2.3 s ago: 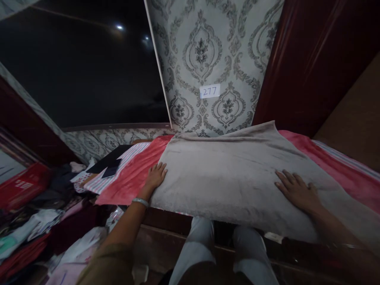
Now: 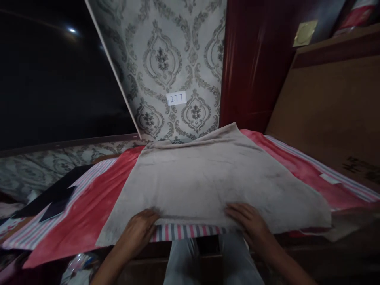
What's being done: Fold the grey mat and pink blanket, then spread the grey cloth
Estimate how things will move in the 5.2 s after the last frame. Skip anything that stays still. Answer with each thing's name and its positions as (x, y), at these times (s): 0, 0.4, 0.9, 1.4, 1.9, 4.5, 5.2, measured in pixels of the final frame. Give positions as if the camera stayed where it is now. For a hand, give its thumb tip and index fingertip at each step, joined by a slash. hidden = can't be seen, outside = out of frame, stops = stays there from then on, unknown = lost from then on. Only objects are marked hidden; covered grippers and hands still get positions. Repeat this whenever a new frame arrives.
grey fleece mat: (195, 177) (195, 175) (200, 179) (203, 179) (207, 180) (207, 180) (202, 179)
left hand: (152, 226)/(160, 226) (159, 220)/(157, 228) (193, 174)/(191, 164) (195, 178)/(194, 169) (198, 183)/(196, 173) (148, 172)/(146, 168) (137, 167)/(135, 168)
right hand: (243, 223)/(224, 211) (260, 221)/(244, 215) (290, 178)/(295, 170) (312, 185)/(304, 180) (236, 176)/(234, 168) unknown

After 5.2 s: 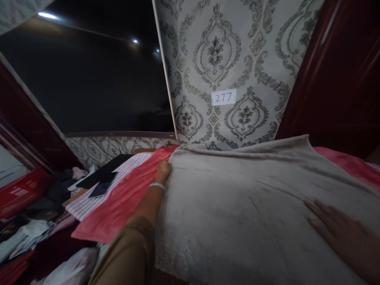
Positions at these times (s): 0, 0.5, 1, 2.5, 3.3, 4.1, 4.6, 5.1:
left hand: (169, 164)/(168, 165) (178, 165)/(176, 159) (202, 176)/(200, 168) (217, 185)/(215, 173) (215, 185)/(213, 174) (217, 186)/(215, 174) (210, 185)/(206, 174) (176, 192)/(176, 182)

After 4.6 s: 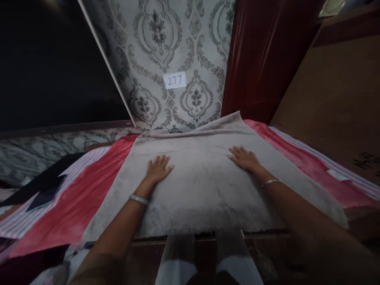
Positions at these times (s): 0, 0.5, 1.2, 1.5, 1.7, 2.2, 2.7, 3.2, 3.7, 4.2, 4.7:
grey fleece mat: (201, 174) (201, 174) (201, 174) (201, 174) (201, 174) (201, 174) (201, 174) (201, 174) (197, 170) (194, 166) (198, 166)
left hand: (170, 166)/(167, 158) (139, 180)/(139, 171) (152, 197)/(149, 183) (150, 199)/(142, 186) (149, 200)/(140, 187) (146, 197)/(139, 188) (175, 158)/(172, 152) (173, 156)/(166, 151) (163, 141)/(164, 141) (160, 131)/(161, 132) (154, 138)/(154, 137)

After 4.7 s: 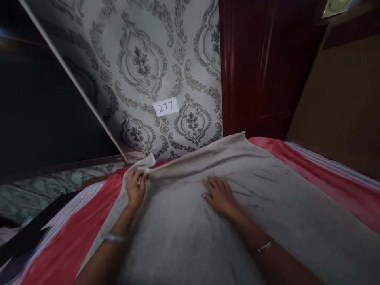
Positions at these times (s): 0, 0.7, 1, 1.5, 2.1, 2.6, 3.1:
grey fleece mat: (201, 215) (201, 226) (198, 226) (198, 219) (205, 219) stops
left hand: (146, 175)/(148, 173) (155, 202)/(158, 196) (156, 203)/(159, 198) (150, 156)/(145, 144) (161, 195)/(157, 186) (136, 212)/(132, 202) (137, 208)/(133, 200)
right hand: (205, 192)/(202, 180) (216, 182)/(212, 169) (217, 180)/(215, 167) (217, 180)/(213, 169) (210, 189)/(207, 180) (231, 192)/(231, 180) (255, 197)/(252, 185)

